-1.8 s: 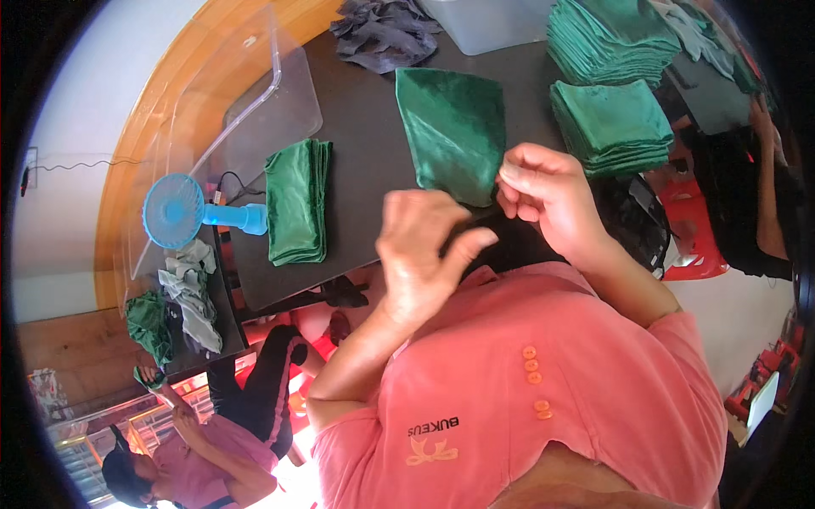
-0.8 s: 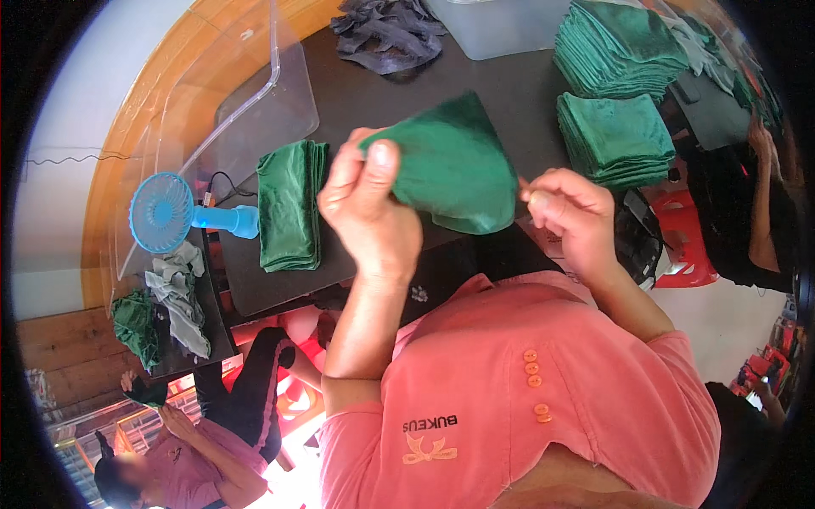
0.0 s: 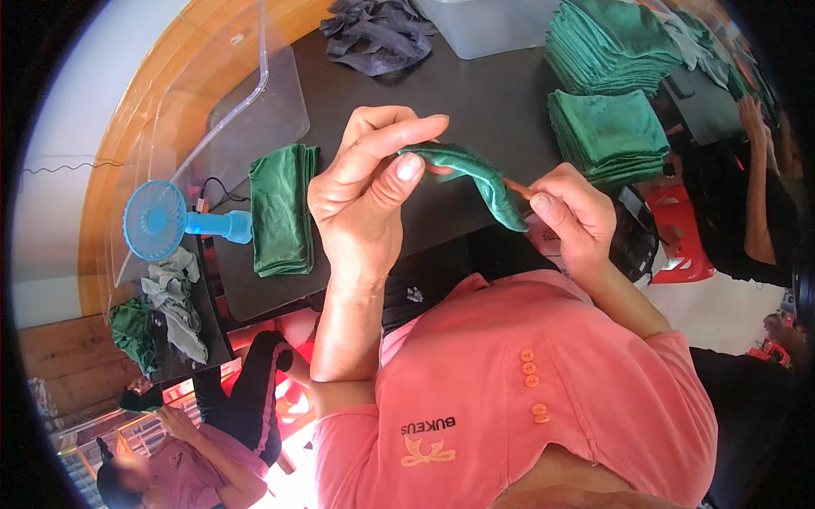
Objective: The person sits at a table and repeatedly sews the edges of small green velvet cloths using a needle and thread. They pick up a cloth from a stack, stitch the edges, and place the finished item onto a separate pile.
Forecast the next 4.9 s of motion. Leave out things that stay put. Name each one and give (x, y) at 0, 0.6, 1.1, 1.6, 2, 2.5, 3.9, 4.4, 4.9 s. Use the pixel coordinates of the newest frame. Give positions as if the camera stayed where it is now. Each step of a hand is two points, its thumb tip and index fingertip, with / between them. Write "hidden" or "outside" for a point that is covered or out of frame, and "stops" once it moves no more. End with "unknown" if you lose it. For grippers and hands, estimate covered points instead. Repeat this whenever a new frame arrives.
green velvet cloth: (474, 172) (475, 172) (478, 177) (483, 179) (481, 190) (486, 192) (502, 190) (497, 196) (490, 207)
thin wooden stick: (521, 190) (525, 198) (523, 202) (528, 201) (510, 223) (535, 210) (542, 203) (530, 213) (516, 229)
left hand: (433, 159)/(434, 124) (434, 185)/(423, 148) (434, 185)/(421, 158) (447, 183)/(434, 157) (450, 170)/(440, 143) (450, 178)/(438, 155) (470, 180)/(465, 157) (471, 178)/(464, 167) (463, 196)/(481, 183)
right hand: (534, 198)/(536, 193) (535, 207)/(534, 206) (534, 211)/(534, 205) (532, 207)/(539, 197) (518, 231)/(515, 239) (543, 217)/(545, 213) (548, 208)/(553, 207) (537, 215)/(538, 219) (525, 232)/(526, 241)

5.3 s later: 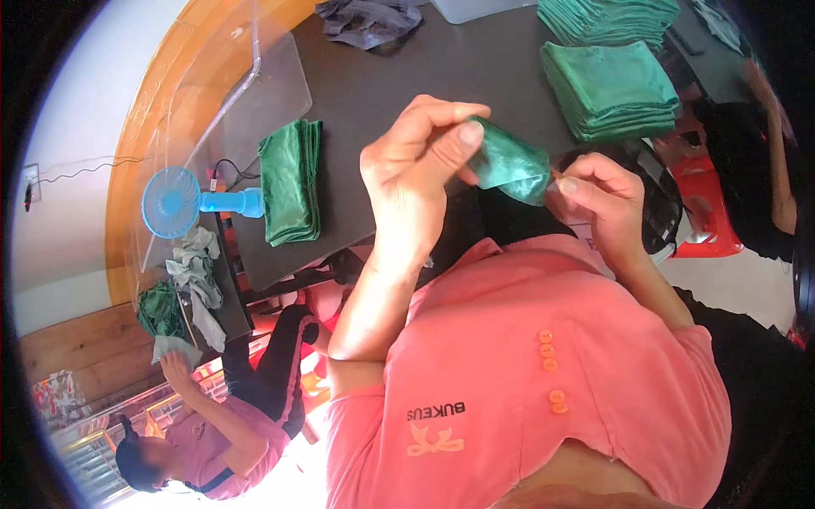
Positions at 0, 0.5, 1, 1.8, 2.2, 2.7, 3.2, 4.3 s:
green velvet cloth: (509, 163) (501, 162) (514, 200) (613, 74) (626, 75) (613, 72) stops
green velvet cloth: (288, 183) (288, 183) (288, 183) (288, 183) (288, 183) (288, 183) (288, 183) (281, 162)
thin wooden stick: (556, 176) (612, 159) (565, 210) (666, 79) (621, 75) (620, 47) (616, 76) (381, 191)
left hand: (475, 128)/(483, 114) (461, 143)/(451, 122) (444, 194)/(430, 170) (562, 109)/(577, 102) (607, 109)/(603, 88) (602, 122)/(583, 88) (595, 154)/(605, 95) (293, 177)/(297, 177)
right hand: (567, 185)/(568, 189) (610, 202)/(613, 194) (569, 213)/(578, 196) (667, 104)/(661, 88) (650, 77)/(654, 62) (644, 53)/(651, 47) (650, 80)/(644, 57) (379, 199)/(395, 219)

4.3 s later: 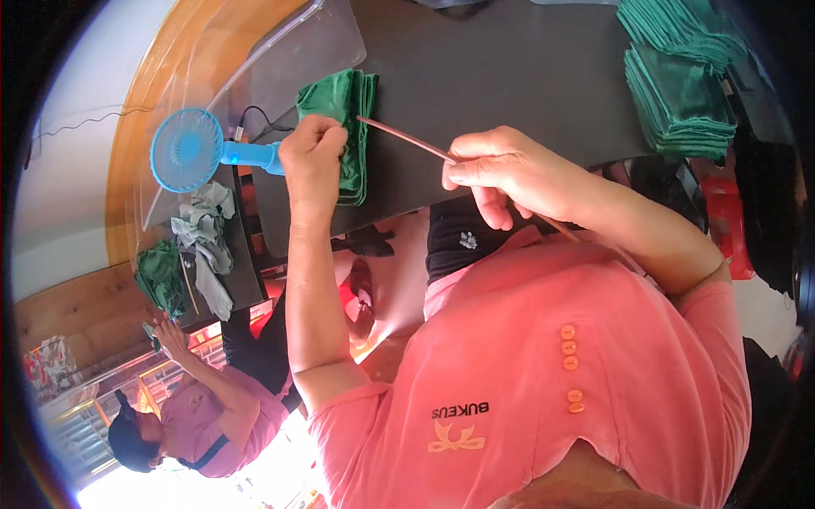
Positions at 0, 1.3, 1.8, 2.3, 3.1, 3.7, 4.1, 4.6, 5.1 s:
green velvet cloth: (326, 112) (379, 90) (462, 69) (583, 107) (594, 120) (577, 81) (585, 106) (578, 126) (578, 131)
thin wooden stick: (452, 159) (473, 128) hidden hidden hidden (630, 137) (609, 143) (605, 151) (606, 154)
left hand: (336, 130)/(340, 132) (390, 121)/(376, 107) (574, 115)/(588, 91) (547, 77)/(535, 43) (588, 102)/(585, 79) (511, 76)/(500, 53) (561, 85)/(559, 55) (557, 91)/(555, 71) (544, 94)/(534, 78)
right hand: (451, 168)/(460, 192) (459, 127)/(451, 146) (585, 132)/(582, 155) (609, 146)/(601, 164) (608, 156)/(611, 146) (642, 146)/(627, 150) (626, 157)/(621, 157) (614, 162)/(616, 159) (609, 166)/(616, 156)

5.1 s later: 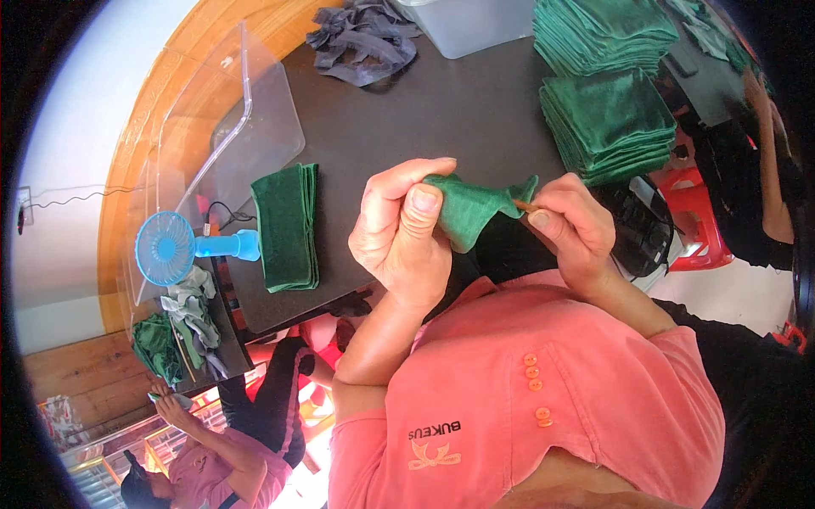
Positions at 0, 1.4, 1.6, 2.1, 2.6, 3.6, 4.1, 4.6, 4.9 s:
green velvet cloth: (474, 207) (443, 213) (437, 169) (442, 142) (479, 195) (455, 204) (457, 201) (468, 218) (479, 220)
thin wooden stick: (526, 206) (496, 219) (498, 211) (493, 197) (501, 200) (516, 206) (515, 198) (524, 214) (524, 222)
left hand: (426, 188)/(427, 164) (390, 170)/(397, 154) (428, 201)/(421, 180) (426, 229)/(354, 139) (486, 189)/(469, 165) (433, 189)/(420, 152) (421, 193)/(402, 157) (435, 211)/(418, 186) (453, 207)/(444, 180)
right hand: (531, 218)/(537, 206) (512, 236)/(515, 243) (512, 222)/(517, 239) (502, 204)/(503, 217) (514, 220)/(509, 227) (531, 221)/(534, 226) (527, 212)/(533, 208) (534, 224)/(541, 215) (530, 235)/(535, 229)

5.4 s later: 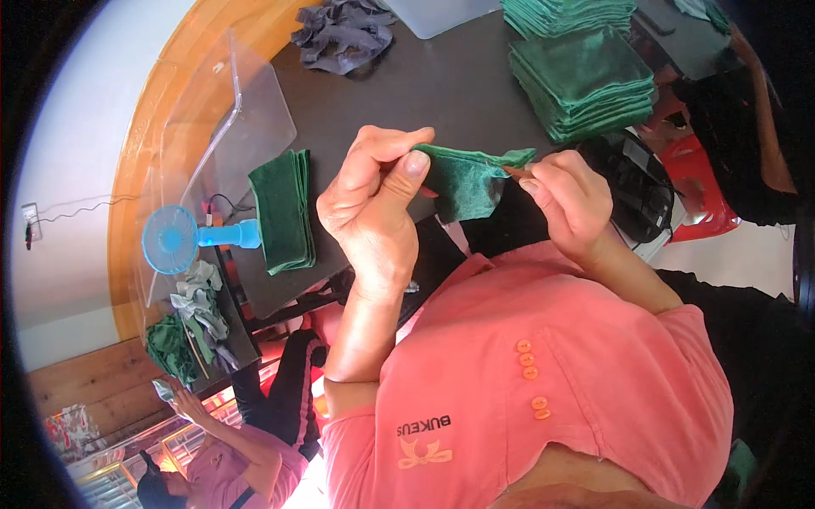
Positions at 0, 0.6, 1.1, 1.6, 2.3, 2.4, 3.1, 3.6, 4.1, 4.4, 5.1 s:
green velvet cloth: (469, 178) (445, 198) (451, 179) (478, 172) (471, 180) (474, 187) (462, 200) (555, 187) (587, 67) (587, 66) (579, 63)
green velvet cloth: (280, 213) (280, 213) (280, 213) (280, 213) (280, 213) (280, 213) (280, 213) (280, 213) (280, 213) (280, 213) (276, 189)
thin wooden stick: (518, 173) hidden hidden (533, 174) (504, 185) (500, 200) (577, 122) (679, 130) (654, 26) (640, 26) (407, 180)
left hand: (424, 152)/(424, 138) (426, 147)/(427, 136) (428, 161)/(418, 141) (453, 149)/(444, 133) (454, 155)/(456, 167) (457, 158)/(462, 166) (447, 154)/(444, 150) (498, 138)/(483, 116) (528, 43)/(512, 36) (523, 46)/(505, 32) (302, 212)/(294, 209)
right hand: (527, 181)/(534, 172) (504, 216)/(508, 235) (510, 204)/(516, 219) (535, 181)/(541, 173) (506, 200)/(516, 211) (509, 205)/(516, 220) (558, 207)/(559, 167) (629, 173)/(630, 160) (624, 28)/(636, 28) (620, 34)/(623, 21) (456, 197)/(457, 215)

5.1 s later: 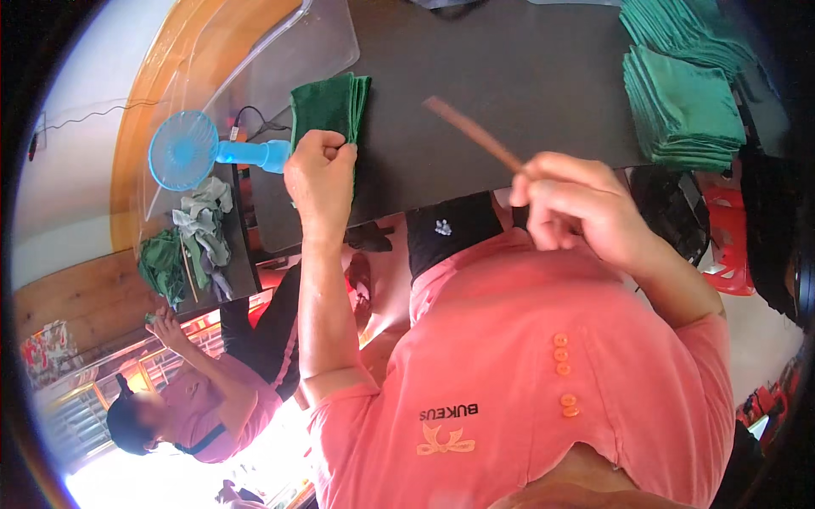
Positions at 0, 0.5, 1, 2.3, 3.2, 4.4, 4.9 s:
green velvet cloth: (322, 115) (323, 118) (335, 126) (537, 121) (533, 113) (544, 150) (537, 151)
thin wooden stick: (490, 144) (405, 159) (444, 164) hidden (606, 157) (599, 158) (573, 163)
left hand: (347, 145)/(337, 141) (330, 143)/(330, 140) (370, 154)/(369, 152) (549, 120)/(516, 107) (478, 102)/(452, 75) (513, 100)/(511, 79) (525, 89)/(530, 78)
right hand: (542, 181)/(532, 199) (428, 172)/(417, 175) (407, 145)/(402, 155) (586, 158)/(587, 141) (616, 164)/(609, 153) (602, 167)/(614, 156) (582, 173)/(583, 181)

